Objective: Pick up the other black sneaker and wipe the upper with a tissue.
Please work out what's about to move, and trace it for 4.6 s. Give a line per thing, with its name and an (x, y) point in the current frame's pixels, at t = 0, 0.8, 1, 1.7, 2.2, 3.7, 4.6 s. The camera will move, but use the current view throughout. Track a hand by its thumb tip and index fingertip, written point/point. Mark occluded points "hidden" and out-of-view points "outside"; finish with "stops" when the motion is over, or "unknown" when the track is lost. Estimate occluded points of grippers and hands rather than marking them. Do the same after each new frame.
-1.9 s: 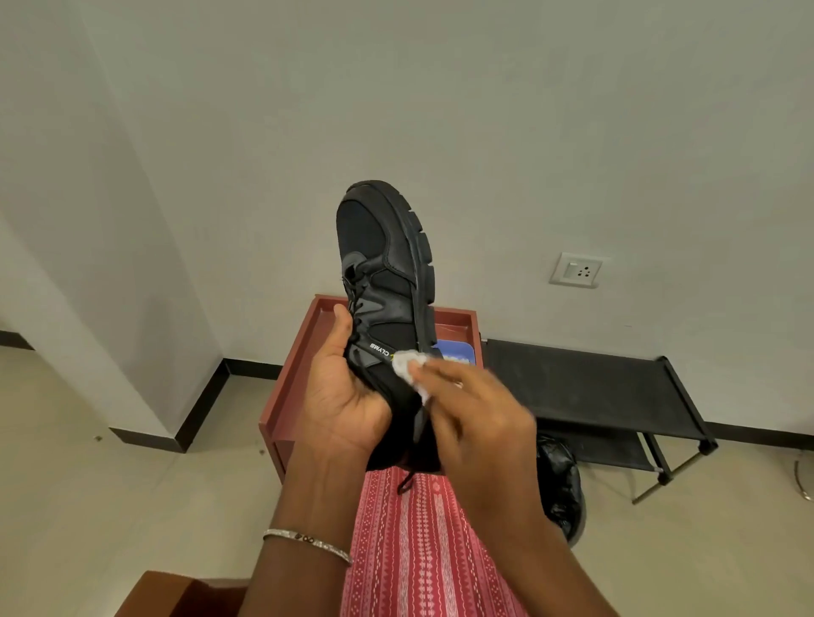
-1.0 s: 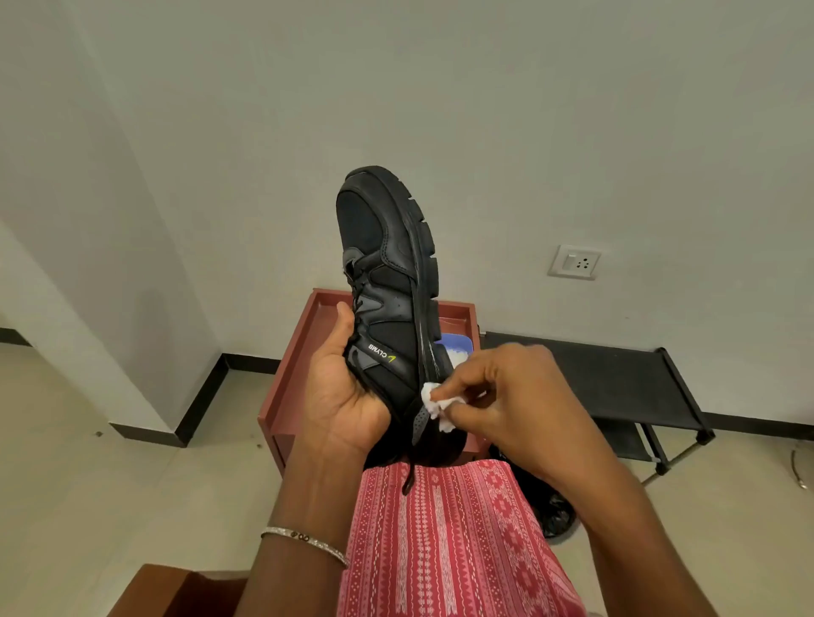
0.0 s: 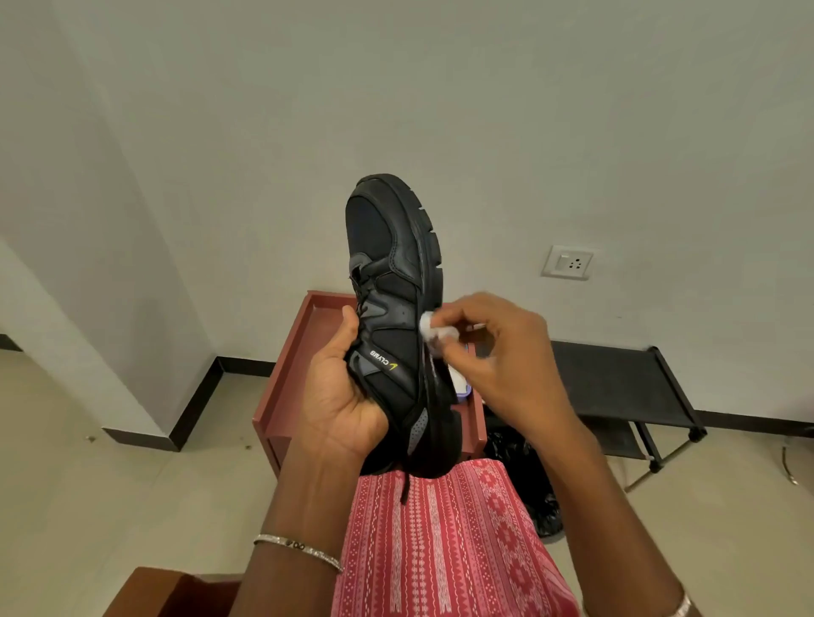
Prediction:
black sneaker: (394, 321) (402, 326) (406, 322) (377, 306) (378, 313) (359, 304) (396, 329)
white tissue: (435, 329) (433, 367) (441, 289) (398, 356) (410, 364) (434, 414) (435, 355)
left hand: (361, 304)/(407, 298) (365, 306)/(416, 300) (373, 301)/(422, 294) (343, 293)/(397, 289) (361, 300)/(390, 298) (334, 296)/(368, 287) (370, 302)/(414, 297)
right hand: (439, 337)/(430, 328) (435, 367)/(429, 363) (449, 287)/(442, 279) (418, 361)/(395, 343) (434, 385)/(418, 359) (452, 436)/(442, 408) (444, 361)/(437, 344)

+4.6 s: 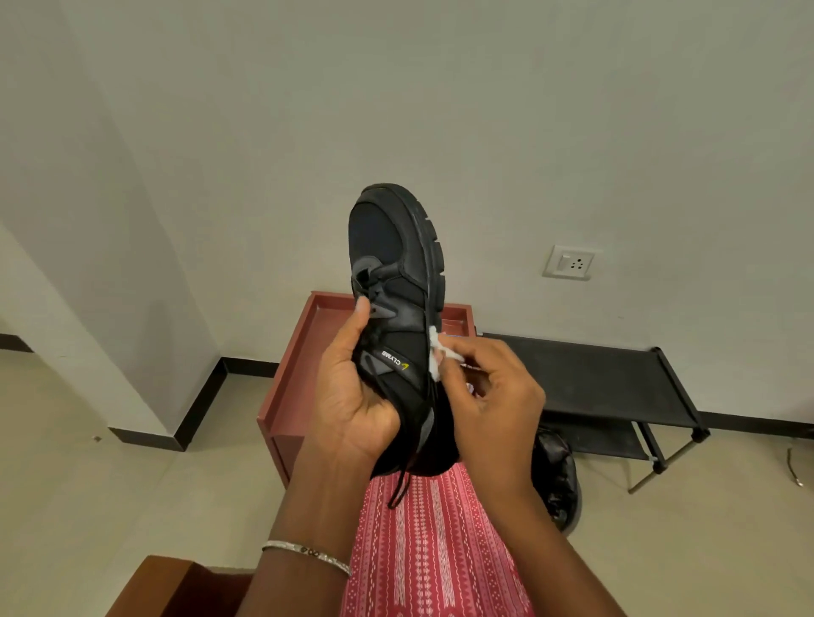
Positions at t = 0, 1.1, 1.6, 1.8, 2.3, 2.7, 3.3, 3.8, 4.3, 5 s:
black sneaker: (399, 324) (421, 308) (397, 309) (427, 338) (434, 344) (429, 347) (436, 350) (431, 347) (426, 361) (431, 359)
white tissue: (438, 350) (428, 337) (445, 303) (486, 275) (501, 265) (466, 303) (465, 292) (471, 298) (457, 367) (466, 366)
left hand: (374, 298)/(417, 293) (417, 307)/(449, 319) (429, 312)/(434, 314) (431, 318)/(430, 315) (420, 323)/(431, 327) (413, 320)/(432, 326) (425, 322)/(448, 328) (419, 316)/(442, 321) (415, 327)/(441, 337) (417, 325)/(449, 335)
right hand: (446, 355)/(440, 339) (440, 344)/(441, 318) (468, 316)/(458, 306) (509, 290)/(502, 270) (516, 280)/(513, 255) (480, 316)/(479, 293) (491, 302)/(481, 272) (486, 311)/(485, 290) (465, 383)/(456, 368) (470, 379)/(469, 352)

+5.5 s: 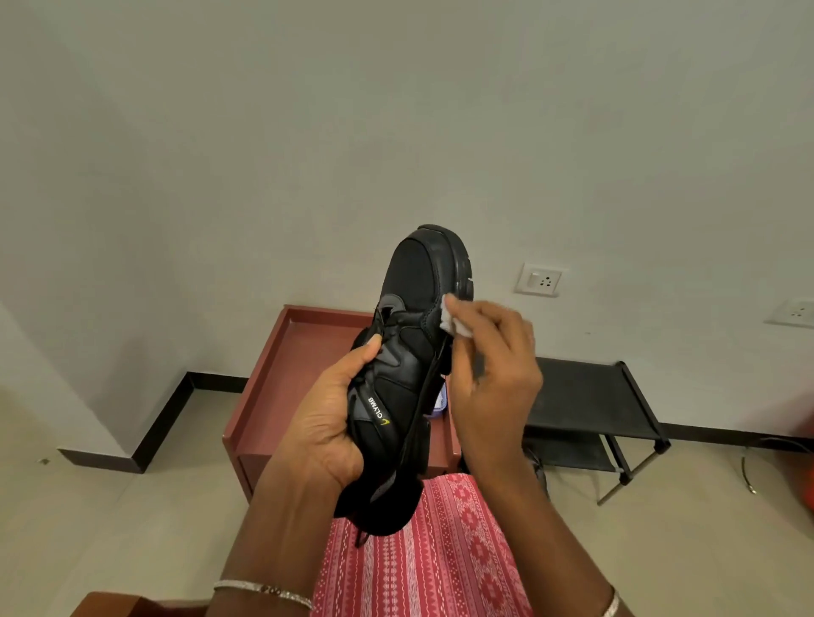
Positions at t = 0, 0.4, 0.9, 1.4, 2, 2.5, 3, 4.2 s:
black sneaker: (406, 374) (408, 372) (406, 371) (402, 370) (397, 375) (412, 387) (415, 397) (380, 348)
white tissue: (452, 317) (461, 297) (442, 310) (444, 342) (442, 348) (472, 301) (494, 279) (469, 298)
left hand: (390, 340)/(410, 342) (400, 346)/(415, 351) (397, 344)/(412, 348) (391, 343)/(406, 349) (387, 350)/(404, 356) (401, 361)/(415, 368) (424, 377)/(430, 377) (408, 358)/(406, 345)
right hand: (464, 327)/(459, 298) (474, 302)/(463, 277) (456, 315)/(455, 292) (455, 355)/(453, 328) (461, 365)/(457, 338) (491, 317)/(486, 290) (514, 277)/(501, 258) (494, 309)/(488, 296)

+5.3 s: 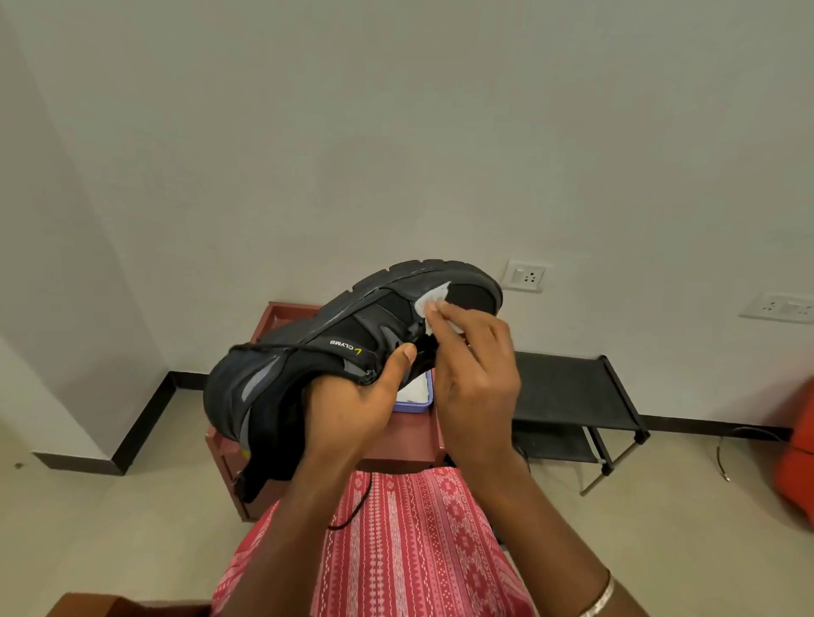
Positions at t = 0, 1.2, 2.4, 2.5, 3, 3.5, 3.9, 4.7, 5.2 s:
black sneaker: (350, 337) (343, 344) (356, 356) (355, 356) (356, 355) (362, 358) (355, 354) (354, 360) (354, 361)
white tissue: (431, 303) (481, 296) (464, 297) (477, 304) (475, 305) (435, 294) (501, 311) hidden hidden
left hand: (408, 344)/(389, 333) (422, 368)/(384, 363) (420, 381)/(392, 396) (419, 383)/(388, 415) (422, 382)/(391, 405) (422, 370)/(391, 390) (407, 374)/(393, 363) (398, 367)/(378, 346) (409, 379)/(391, 361)
right hand: (452, 324)/(443, 304) (493, 328)/(488, 295) (493, 359)/(475, 302) (493, 360)/(485, 310) (500, 360)/(487, 311) (448, 360)/(434, 310) (497, 369)/(506, 323) (475, 317)/(474, 288) (446, 338)/(426, 289)

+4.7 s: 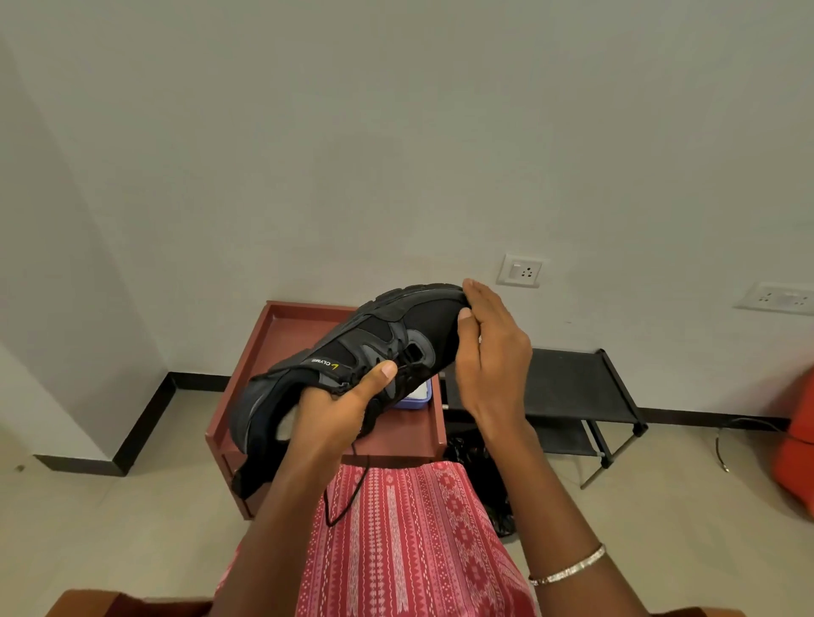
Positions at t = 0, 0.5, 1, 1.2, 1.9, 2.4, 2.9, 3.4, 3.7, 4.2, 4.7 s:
black sneaker: (350, 356) (350, 357) (354, 359) (356, 361) (362, 365) (367, 365) (371, 356) (352, 355) (350, 353) (349, 356) (355, 361)
white tissue: hidden hidden hidden (471, 320) (474, 325) (412, 319) (391, 333) (423, 343) (398, 355) (420, 328) (431, 327)
left hand: (393, 362)/(374, 341) (405, 374)/(387, 357) (404, 377)/(388, 366) (407, 380)/(389, 369) (418, 393)/(408, 380) (417, 401)/(418, 398) (374, 343)/(410, 339) (378, 355)/(396, 381) (374, 355)/(399, 366) (381, 355)/(403, 380) (392, 362)/(409, 379)
right hand: (470, 311)/(468, 283) (441, 333)/(420, 285) (495, 359)/(476, 309) (489, 358)/(476, 313) (496, 375)/(483, 324) (445, 384)/(416, 325) (418, 387)/(393, 341) (445, 368)/(428, 335) (419, 363)/(413, 345) (440, 338)/(434, 322) (448, 334)/(438, 324)

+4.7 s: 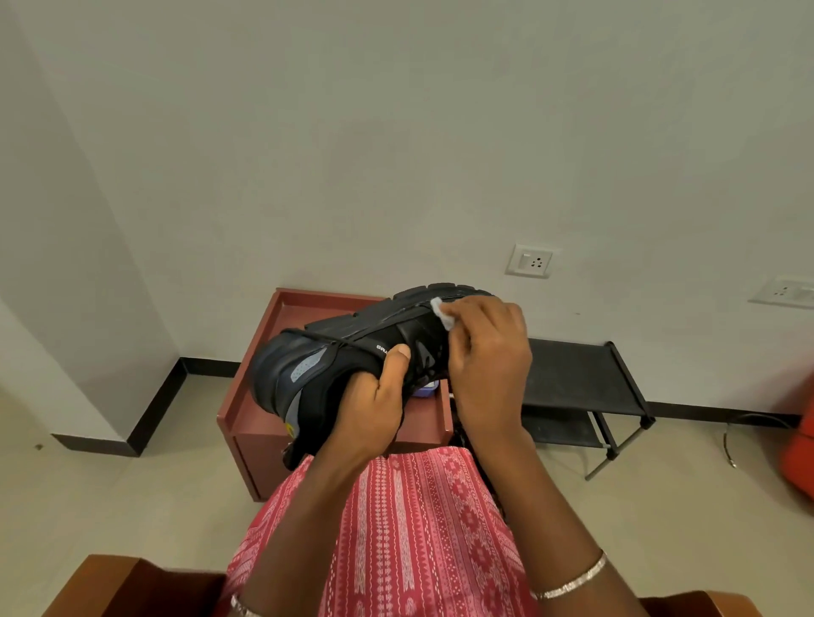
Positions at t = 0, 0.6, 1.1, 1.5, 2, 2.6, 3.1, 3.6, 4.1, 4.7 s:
black sneaker: (366, 343) (368, 347) (364, 353) (366, 358) (358, 364) (357, 364) (357, 361) (358, 360) (351, 358) (348, 359)
white tissue: (441, 312) (444, 315) (436, 323) (425, 335) (398, 339) (394, 333) (395, 335) (436, 326) (452, 323) (421, 334)
left hand: (403, 345)/(419, 363) (421, 353)/(425, 373) (416, 366)/(426, 376) (417, 368)/(421, 399) (416, 384)/(413, 406) (416, 386)/(413, 412) (413, 386)/(412, 432) (411, 373)/(396, 430) (403, 370)/(398, 402) (402, 371)/(390, 412)
right hand: (459, 318)/(449, 309) (465, 319)/(450, 302) (455, 330)/(438, 317) (451, 342)/(425, 322) (405, 336)/(389, 319) (405, 329)/(393, 313) (412, 331)/(394, 314) (451, 325)/(435, 309) (468, 324)/(455, 311) (443, 333)/(424, 319)

